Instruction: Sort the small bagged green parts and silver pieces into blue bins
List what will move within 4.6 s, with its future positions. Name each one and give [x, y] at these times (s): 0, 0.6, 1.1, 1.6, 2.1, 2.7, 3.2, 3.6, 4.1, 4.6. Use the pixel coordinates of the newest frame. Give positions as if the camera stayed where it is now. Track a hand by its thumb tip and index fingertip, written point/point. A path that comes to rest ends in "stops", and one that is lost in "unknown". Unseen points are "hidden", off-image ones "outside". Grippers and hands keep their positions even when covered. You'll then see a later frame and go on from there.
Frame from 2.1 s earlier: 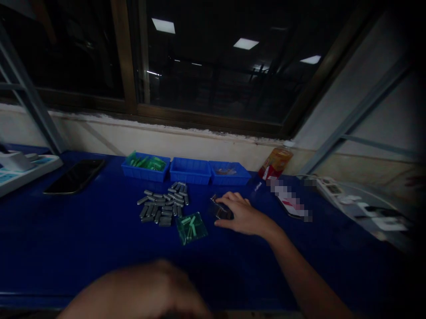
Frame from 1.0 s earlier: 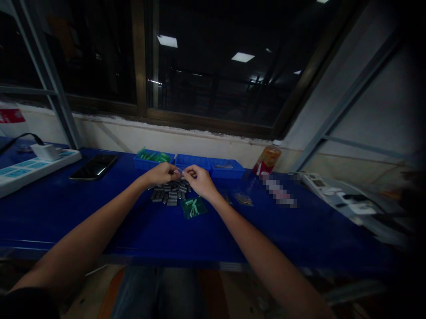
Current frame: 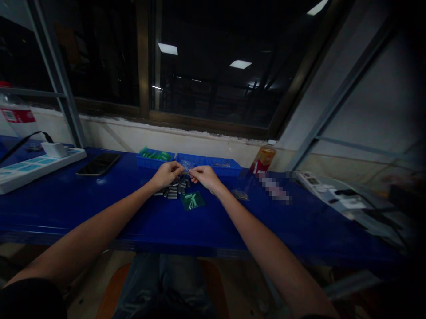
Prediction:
small clear plastic bag: [186, 169] [187, 170] [186, 173] [184, 164] [186, 169] [186, 168] [248, 136] [217, 163] hidden hidden
small bag of green parts: [192, 201] [192, 201] [192, 201] [192, 201] [192, 201] [192, 201] [193, 200] [190, 183] [186, 168] [185, 163]
left hand: [185, 169]/[183, 172] [185, 168]/[182, 167] [183, 168]/[185, 169] [182, 166]/[181, 167] [183, 170]/[185, 171] [184, 168]/[185, 166] [196, 199]/[195, 188] [192, 182]/[189, 177] [187, 168]/[185, 167] [183, 168]/[179, 170]
right hand: [189, 171]/[190, 176] [192, 163]/[190, 171] [189, 170]/[190, 169] [185, 172]/[184, 171] [190, 167]/[186, 166] [188, 163]/[184, 169] [245, 142]/[243, 141] [213, 159]/[214, 161] [188, 168]/[190, 173] [192, 164]/[192, 166]

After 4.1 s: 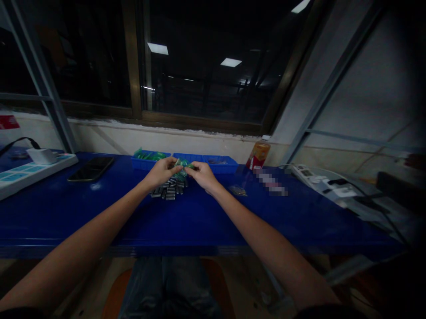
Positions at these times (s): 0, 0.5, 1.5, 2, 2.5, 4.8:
small bag of green parts: [182, 167] [181, 162] [182, 164] [183, 162] [182, 166] [138, 151]
left hand: [183, 167]/[181, 167] [179, 167]/[175, 169] [180, 165]/[177, 165] [180, 162]/[179, 166] [179, 165]/[176, 167] [137, 148]/[133, 148]
right hand: [184, 167]/[186, 172] [188, 163]/[188, 165] [180, 171]/[181, 168] [181, 170]/[180, 169] [181, 172]/[180, 171] [185, 168]/[184, 163]

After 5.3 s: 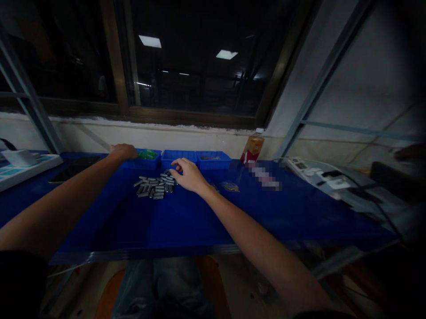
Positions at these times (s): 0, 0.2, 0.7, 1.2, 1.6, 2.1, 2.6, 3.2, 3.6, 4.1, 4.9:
pile of silver metal pieces: [155, 186] [155, 186] [155, 186] [158, 189] [156, 193] stops
left hand: [137, 156]/[132, 155] [141, 148]/[130, 147] [146, 155]/[137, 144] [170, 176]/[172, 172] [174, 180]/[171, 173] [163, 173]/[167, 169] unknown
right hand: [171, 169]/[171, 166] [177, 170]/[177, 167] [164, 182]/[166, 171] [170, 172]/[169, 170] [169, 180]/[168, 178] [167, 174]/[168, 167] [162, 186]/[163, 171] [168, 169]/[164, 174] [168, 168]/[163, 174] [169, 175]/[168, 170] [170, 167]/[170, 170]

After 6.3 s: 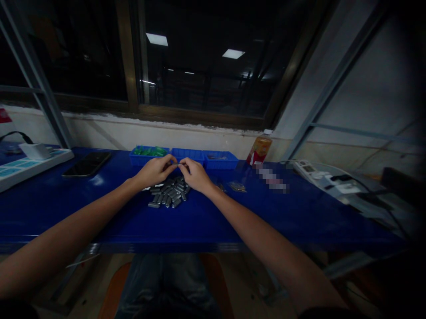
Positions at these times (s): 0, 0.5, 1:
single silver metal piece: [178, 165] [184, 159] [204, 157]
left hand: [177, 167]/[177, 164] [176, 169]/[177, 168] [178, 181]/[179, 173]
right hand: [179, 165]/[178, 166] [188, 161]/[187, 160] [201, 156]/[205, 156]

